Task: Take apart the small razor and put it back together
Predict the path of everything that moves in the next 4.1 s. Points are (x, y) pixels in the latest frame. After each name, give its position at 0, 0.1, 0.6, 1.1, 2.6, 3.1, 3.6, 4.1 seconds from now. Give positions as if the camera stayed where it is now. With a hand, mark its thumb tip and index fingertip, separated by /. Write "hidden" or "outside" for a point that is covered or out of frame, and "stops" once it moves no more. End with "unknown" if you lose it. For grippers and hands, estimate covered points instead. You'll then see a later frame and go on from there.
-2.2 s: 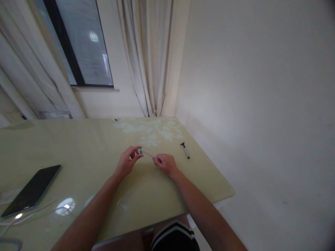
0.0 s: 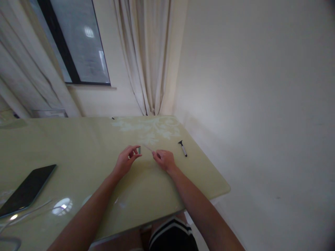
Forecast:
razor blade cartridge: (139, 150) (140, 151) (140, 151) (139, 150) (171, 156) (164, 156) (163, 150) (162, 151)
white toothbrush with dark bristles: (150, 150) (149, 155) (149, 152) (150, 151) (187, 144) (176, 144) stops
black and silver razor handle: (184, 150) (184, 150) (184, 150) (184, 150) (184, 150) (173, 148) (171, 148) (172, 154)
razor blade cartridge: (180, 142) (180, 142) (180, 142) (180, 142) (180, 142) (169, 144) stops
left hand: (141, 153)/(141, 148) (141, 153)/(141, 148) (141, 153)/(141, 148) (141, 152)/(140, 147) (172, 157)/(174, 156) (166, 158)/(163, 152) (164, 153)/(162, 149) (162, 154)/(160, 148)
right hand: (152, 154)/(157, 160) (152, 155)/(157, 161) (151, 155)/(157, 160) (151, 155)/(157, 160) (186, 147)/(185, 146) (173, 149)/(174, 150) (171, 150)/(172, 151) (176, 148)/(175, 149)

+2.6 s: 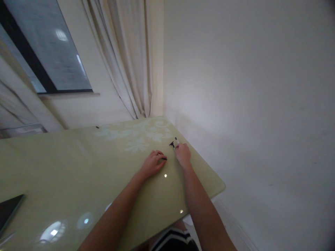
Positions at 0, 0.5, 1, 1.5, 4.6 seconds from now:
razor blade cartridge: (164, 159) (156, 160) (154, 154) stops
white toothbrush with dark bristles: (178, 144) (167, 146) stops
black and silver razor handle: (174, 149) (163, 151) (162, 151) (164, 157) (164, 157)
razor blade cartridge: (171, 144) (160, 147) stops
left hand: (165, 160)/(167, 159) (158, 162)/(155, 156) (155, 157)/(154, 153) (154, 158)/(152, 152) (129, 198)/(128, 197)
right hand: (179, 147)/(177, 146) (165, 151)/(166, 152) (163, 152)/(164, 153) (168, 150)/(167, 151) (169, 155)/(168, 155)

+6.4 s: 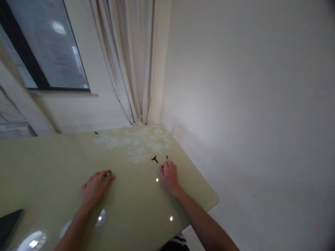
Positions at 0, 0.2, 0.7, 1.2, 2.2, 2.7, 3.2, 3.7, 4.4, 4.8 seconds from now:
white toothbrush with dark bristles: (168, 160) (168, 160) (168, 160) (165, 161) (137, 167) stops
black and silver razor handle: (159, 165) (144, 166) (127, 169) (126, 172) (126, 172) (126, 172) (126, 172) (126, 172) (126, 173) (142, 172)
razor blade cartridge: (154, 158) (139, 158) (124, 162) (123, 162) (123, 162) (123, 162) (123, 162) (123, 162) (123, 163) (143, 158)
left hand: (113, 173)/(112, 170) (110, 176)/(110, 172) (112, 175)/(113, 171) (113, 175)/(113, 171) (114, 174)/(112, 170) (107, 173)/(104, 180) (99, 181)/(92, 191) (96, 184)/(87, 196) (128, 177)/(125, 183) (142, 180)/(139, 185)
right hand: (162, 167)/(162, 168) (146, 167)/(147, 168) (127, 171)/(130, 171) (167, 165)/(169, 161) (139, 170)/(137, 167) (149, 165)/(151, 168) (156, 166)/(159, 175) (159, 166)/(163, 176) (147, 164)/(152, 173) (144, 166)/(140, 170)

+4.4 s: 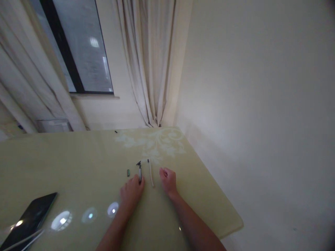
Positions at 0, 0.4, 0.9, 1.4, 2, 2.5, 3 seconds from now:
black and silver razor handle: (140, 174) (156, 176) (152, 178) (154, 179) (179, 165) (158, 175) (138, 177)
razor blade cartridge: (139, 163) (158, 161) (147, 175) (147, 178) (167, 167) stops
left hand: (142, 178)/(139, 183) (155, 183)/(152, 188) (149, 180)/(149, 171) (148, 182)/(148, 174) (168, 171)/(168, 164) (128, 175)/(124, 166) (126, 175)/(126, 171)
right hand: (161, 168)/(165, 177) (158, 170)/(154, 173) (154, 177)/(152, 186) (154, 177)/(153, 185) (180, 158)/(175, 162) (152, 174)/(156, 176) (137, 178)/(140, 178)

